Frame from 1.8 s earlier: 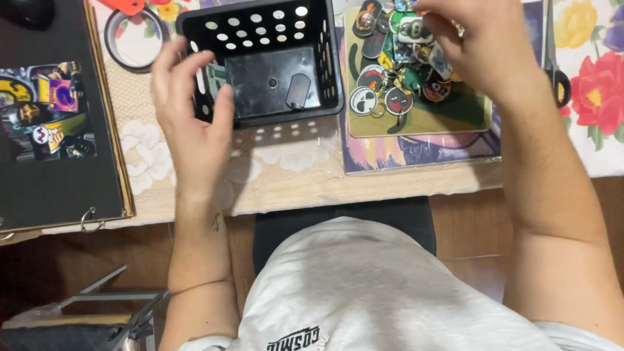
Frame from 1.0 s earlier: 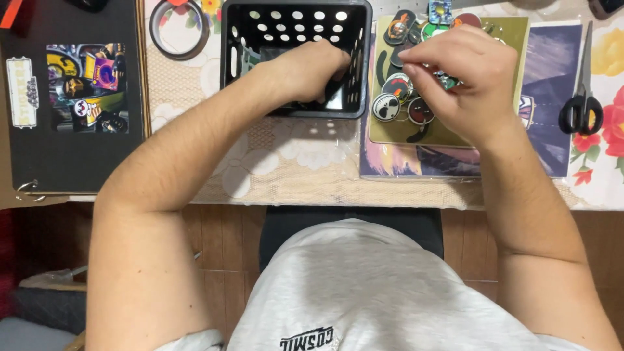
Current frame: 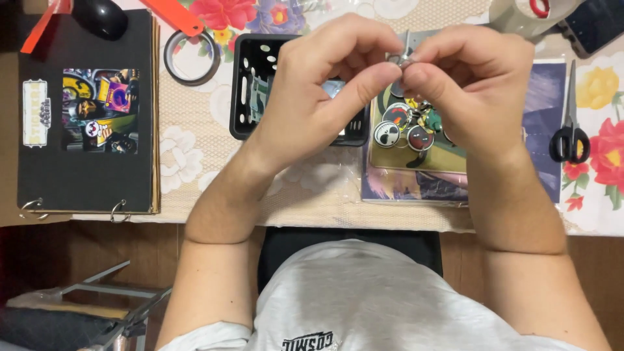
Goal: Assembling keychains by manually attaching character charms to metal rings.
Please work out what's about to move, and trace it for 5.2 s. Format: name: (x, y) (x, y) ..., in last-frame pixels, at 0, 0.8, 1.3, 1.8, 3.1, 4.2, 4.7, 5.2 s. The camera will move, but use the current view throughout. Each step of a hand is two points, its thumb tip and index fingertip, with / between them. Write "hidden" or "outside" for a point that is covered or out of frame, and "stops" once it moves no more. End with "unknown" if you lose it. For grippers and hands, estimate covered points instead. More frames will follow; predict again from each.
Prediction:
dark dog-tag charm: (406, 49) (398, 63) (391, 108) (386, 144) hidden hidden hidden (410, 93)
metal key ring: (402, 60) (405, 74) (422, 75) (387, 125) (410, 98) (403, 120) (403, 117) (432, 86)
left hand: (390, 62)/(403, 57) (402, 73)/(389, 69) (388, 85)/(410, 73) (379, 145)/(379, 141) (380, 86)/(383, 101) (364, 94)/(385, 103) (375, 92)/(394, 94) (387, 89)/(399, 84)
right hand: (407, 67)/(417, 72) (430, 86)/(423, 82) (438, 79)/(443, 70) (394, 138)/(395, 133) (405, 78)/(416, 87) (404, 92)/(417, 108) (431, 80)/(430, 121) (424, 75)/(414, 55)

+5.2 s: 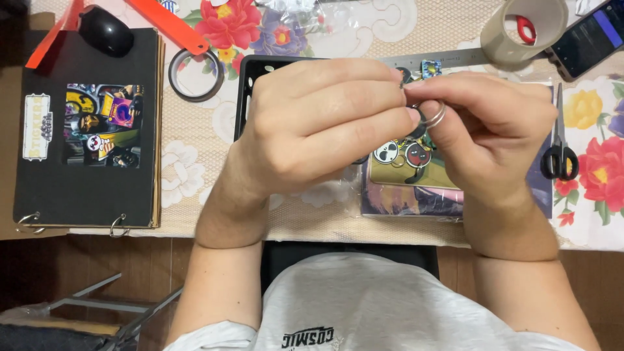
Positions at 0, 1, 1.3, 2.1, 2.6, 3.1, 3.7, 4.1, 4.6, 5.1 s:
dark dog-tag charm: (415, 127) (421, 114) (436, 110) (431, 115) (369, 69) hidden hidden hidden hidden hidden
metal key ring: (432, 113) (434, 112) (446, 105) (435, 99) (388, 82) (377, 102) (367, 119) hidden hidden hidden
left hand: (395, 123)/(405, 118) (413, 117)/(417, 107) (426, 132)/(422, 126) (421, 132)/(424, 117) (346, 86)/(359, 63) (281, 88)/(301, 76) (278, 102)/(293, 112) (266, 100)/(276, 108) (288, 106)/(274, 105) (344, 109)/(339, 96)
right hand: (425, 104)/(415, 84) (439, 100)/(433, 76) (438, 102)/(421, 73) (457, 85)/(460, 83) (400, 76)/(392, 76) (358, 121)/(353, 119) (371, 114)/(367, 110) (350, 116)/(349, 119) (348, 91)/(350, 104) (401, 141)/(402, 130)

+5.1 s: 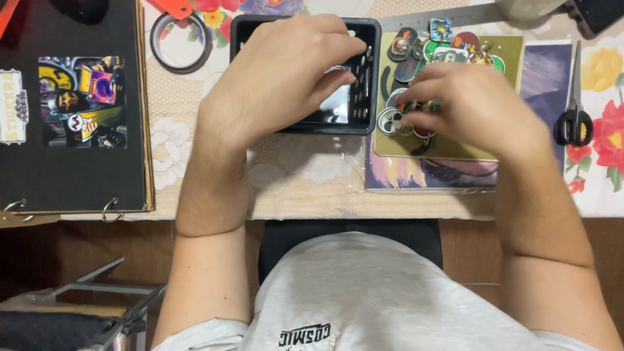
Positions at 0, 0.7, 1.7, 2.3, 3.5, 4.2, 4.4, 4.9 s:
round white skull charm: (391, 121) (429, 73) (456, 11) (432, 7) (401, 15) (384, 34) (405, 43) (446, 34)
metal key ring: hidden (420, 88) (421, 49) hidden (443, 19) (425, 18) (450, 23) outside
left hand: (342, 77)/(336, 61) (421, 55)/(424, 57) (437, 54)/(428, 54) (425, 46)/(454, 12) (423, 27)/(431, 14) (402, 30)/outside (417, 51)/outside (415, 46)/outside
right hand: (403, 111)/(405, 100) (423, 97)/(434, 83) (436, 49)/(472, 17) (412, 52)/(429, 41) (450, 5)/outside (426, 13)/(430, 7) (437, 1)/outside outside

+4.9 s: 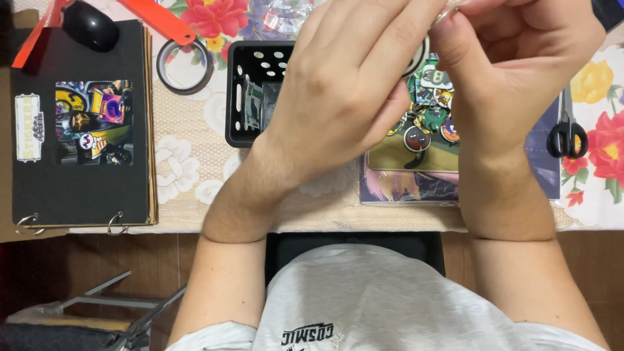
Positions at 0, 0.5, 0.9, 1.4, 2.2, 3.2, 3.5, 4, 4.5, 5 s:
round white skull charm: (413, 56) (419, 51) (408, 58) (401, 53) (412, 66) (415, 39) (414, 36) (412, 38) (413, 38) (415, 33)
metal key ring: (446, 13) (427, 23) (426, 39) (434, 40) (447, 44) (434, 49) (446, 35) (453, 27) (455, 41) (441, 32)
left hand: (393, 66)/outside (409, 44)/(420, 22) (393, 37)/(410, 34) (403, 53)/(404, 46) (394, 59)/(423, 53) (407, 75)/(417, 52) (417, 76)/(434, 56) (410, 67)/(414, 54) (417, 77)/(428, 56) (414, 79)/(427, 52)
right hand: (439, 10)/(468, 14) (427, 9)/(439, 18) (430, 16)/(446, 27) (462, 20)/(441, 54) (431, 37)/(425, 6) (453, 47)/(423, 29) (459, 29)/(439, 11) (452, 35)/(440, 23) (448, 33)/(434, 43) (440, 13)/(425, 26)

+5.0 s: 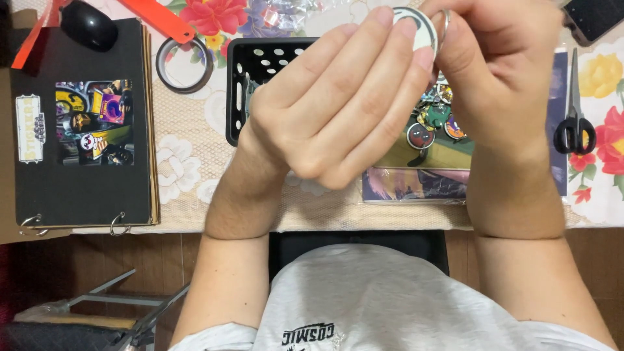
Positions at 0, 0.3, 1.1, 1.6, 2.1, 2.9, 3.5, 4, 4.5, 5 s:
round white skull charm: (412, 32) (405, 32) hidden hidden hidden (268, 120) (268, 120) (268, 120) hidden hidden
round red-yellow dragon charm: (392, 119) (392, 119) (392, 119) (392, 119) (392, 119) (421, 87) (427, 85) (446, 78) (444, 80) (436, 72)
metal key ring: hidden hidden hidden hidden hidden (455, 48) (454, 55) (464, 43) (460, 48) (446, 59)
left hand: (411, 80)/(426, 52) (402, 57)/(408, 45) (270, 89)/(281, 92) (332, 107)/(318, 84) (387, 140)/(390, 108) (436, 81)/(447, 73) (466, 141)/(459, 42) (430, 100)/(445, 32) (444, 66)/(440, 52) (430, 67)/(429, 58)
right hand: (439, 10)/(425, 23) (450, 15)/(439, 42) (332, 82)/(338, 97) (395, 93)/(396, 85) (403, 126)/(409, 114) (451, 36)/(438, 39) (452, 34)/(482, 36) (464, 20)/(485, 20) (457, 17)/(483, 39) (455, 29)/(467, 54)

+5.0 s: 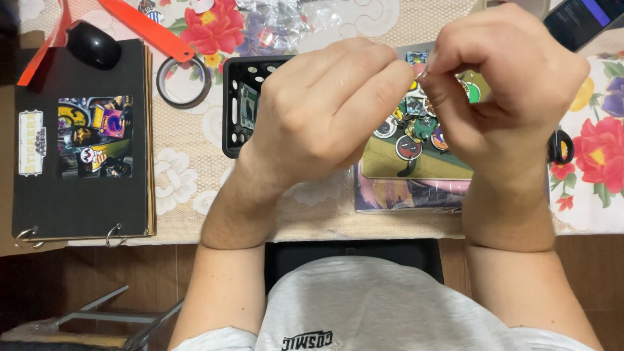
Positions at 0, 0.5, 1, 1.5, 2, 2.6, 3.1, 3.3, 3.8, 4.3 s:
round red-yellow dragon charm: (408, 85) (400, 78) (409, 62) (410, 50) (406, 65) (408, 70) (406, 76) (405, 72) (408, 76) (409, 58)
metal key ring: (421, 74) (429, 65) (437, 55) (441, 58) (445, 61) (433, 78) (448, 75) (446, 71) (446, 77) hidden
left hand: (402, 81)/(403, 72) (398, 80)/(404, 69) (388, 75)/(399, 51) (394, 71)/(403, 50) (407, 88)/(410, 75) (404, 89)/(411, 68) (402, 110)/(415, 85) (404, 112)/(416, 83) (413, 103)/(417, 85) (392, 81)/(402, 62)
right hand: (428, 48)/(440, 70) (439, 61)/(425, 79) (431, 56)/(428, 35) (441, 53)/(420, 41) (440, 51)/(438, 46) (447, 60)/(449, 46) (433, 75)/(423, 65) (441, 65)/(403, 70) (449, 57)/(435, 76) (429, 75)/(435, 104)

